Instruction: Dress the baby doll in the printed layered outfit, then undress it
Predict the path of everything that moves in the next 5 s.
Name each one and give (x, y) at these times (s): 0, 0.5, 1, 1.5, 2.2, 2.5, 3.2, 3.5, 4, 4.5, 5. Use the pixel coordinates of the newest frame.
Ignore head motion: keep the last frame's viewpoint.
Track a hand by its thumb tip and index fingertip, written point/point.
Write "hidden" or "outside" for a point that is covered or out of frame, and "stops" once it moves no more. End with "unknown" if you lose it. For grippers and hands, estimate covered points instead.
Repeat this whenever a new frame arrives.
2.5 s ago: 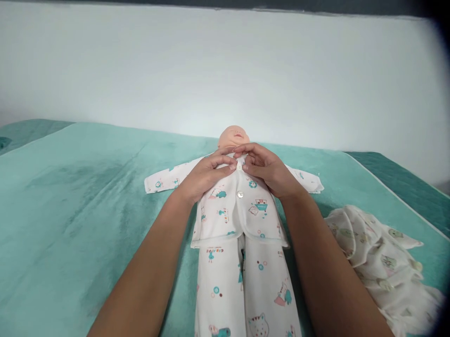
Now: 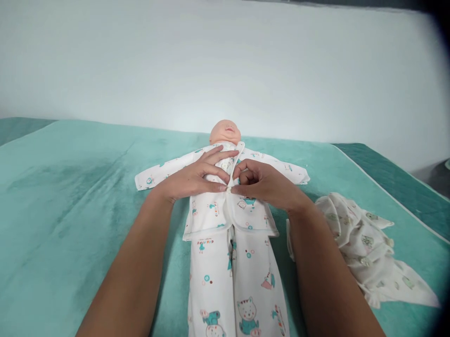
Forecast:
white baby shirt with teal prints: (229, 198) (229, 197) (229, 198) (229, 197) (229, 197) (229, 197) (229, 197) (227, 198) (225, 196) (224, 191) (221, 189)
left hand: (229, 190)/(231, 190) (230, 190)/(230, 191) (236, 187)/(224, 190) (236, 184)/(227, 189) (233, 187)/(233, 190) (232, 190)/(234, 191) (233, 191)/(232, 192) (235, 185)/(230, 189) (226, 167)/(223, 166) (230, 161)/(224, 158) (218, 158)/(213, 163)
right hand: (233, 188)/(236, 180) (233, 188)/(237, 182) (233, 179)/(235, 178) (234, 177)/(229, 171) (233, 172)/(241, 186) (232, 173)/(236, 186) (232, 178)/(249, 197) (232, 175)/(249, 192) (246, 165)/(268, 177) (271, 155)/(273, 161) (253, 157)/(255, 163)

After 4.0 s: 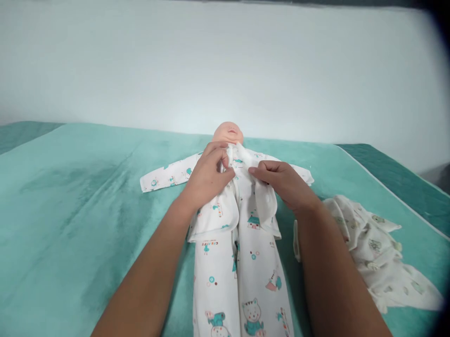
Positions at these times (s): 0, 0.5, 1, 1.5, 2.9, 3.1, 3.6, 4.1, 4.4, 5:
white baby shirt with teal prints: (229, 198) (227, 194) (225, 192) (206, 189) (270, 194) (273, 192) (267, 196) (188, 197) (188, 201) (192, 203)
left hand: (230, 170)/(227, 170) (234, 164)/(227, 161) (221, 161)/(217, 166) (194, 167)/(195, 153) (202, 155)/(205, 150) (200, 155)/(203, 153) (186, 158)/(191, 161) (182, 159)/(186, 159) stops
right hand: (250, 169)/(272, 180) (275, 158)/(277, 164) (256, 160)/(258, 165) (271, 153)/(268, 149) (260, 164)/(262, 167) (275, 163)/(275, 163) (262, 161)/(250, 157) (260, 150)/(252, 144) (193, 161)/(193, 163) (193, 167)/(193, 166)

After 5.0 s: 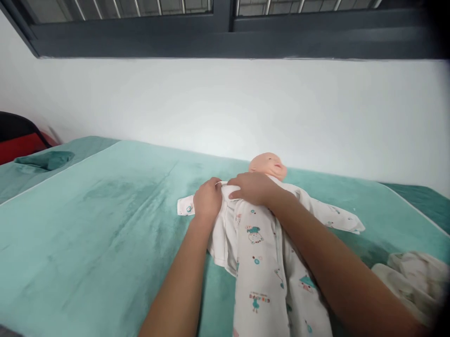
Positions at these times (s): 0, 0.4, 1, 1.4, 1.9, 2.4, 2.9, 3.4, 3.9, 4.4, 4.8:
baby doll with white cloth body: (270, 210) (290, 210) (267, 210) (269, 205) (272, 209) (261, 204) (252, 202) (248, 198) (241, 201) (257, 208) (257, 208)
white baby shirt with teal prints: (225, 229) (234, 228) (226, 223) (225, 225) (330, 248) (327, 238) (319, 235) (318, 233) (314, 229) (329, 256) (329, 256)
white baby pants with teal prints: (278, 270) (278, 270) (278, 270) (278, 270) (278, 270) (278, 270) (278, 270) (278, 270) (278, 270) (267, 293) (273, 309)
left hand: (218, 184)/(221, 183) (215, 185)/(219, 185) (204, 189)/(208, 170) (214, 196)/(221, 187) (288, 194)/(292, 190) (302, 214)/(302, 204) (295, 208)/(299, 203) (291, 190)/(297, 188) (287, 188)/(291, 182) (245, 196)/(239, 185) (254, 204)/(245, 203)
right hand: (231, 194)/(230, 192) (254, 183)/(253, 186) (231, 189)/(235, 186) (282, 183)/(270, 181) (318, 208)/(303, 189) (311, 204)/(307, 186) (324, 204)/(311, 193) (338, 208)/(324, 197) (343, 203)/(344, 191) (284, 206)/(279, 192) (274, 204)/(279, 201)

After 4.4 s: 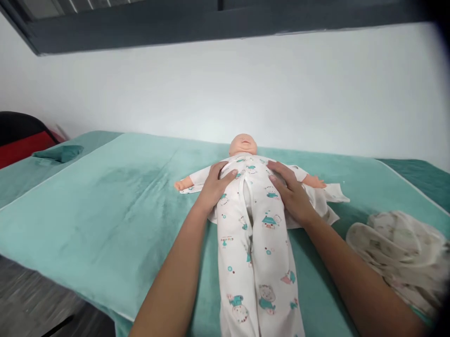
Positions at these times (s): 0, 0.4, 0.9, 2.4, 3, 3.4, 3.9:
white baby pants with teal prints: (253, 245) (258, 257) (261, 261) (260, 274) (258, 288) (258, 290) (263, 291)
left hand: (237, 171)/(232, 164) (244, 177)/(237, 178) (241, 179)/(233, 183) (237, 236)/(229, 227) (232, 274)/(226, 256) (237, 304)/(225, 270) (243, 327)/(238, 295)
right hand: (272, 178)/(268, 167) (263, 178)/(268, 176) (278, 183)/(278, 188) (277, 242)/(286, 238) (285, 283)/(291, 278) (285, 317)/(283, 287) outside/(295, 307)

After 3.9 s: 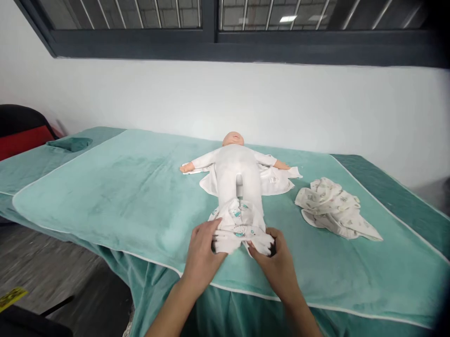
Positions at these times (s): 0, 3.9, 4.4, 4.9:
white baby pants with teal prints: (240, 227) hidden outside (186, 265)

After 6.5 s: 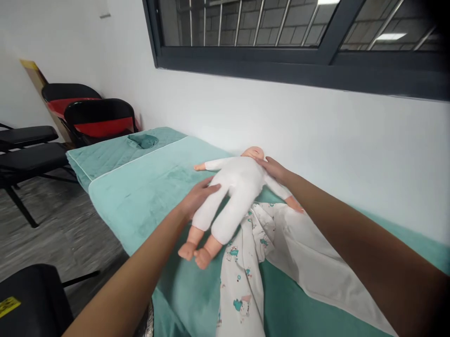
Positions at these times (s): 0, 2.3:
baby doll with white cloth body: (238, 183) (230, 193)
white baby shirt with teal prints: (309, 257) outside
white baby pants with teal prints: (243, 276) outside
left hand: (219, 181)/(227, 181) outside

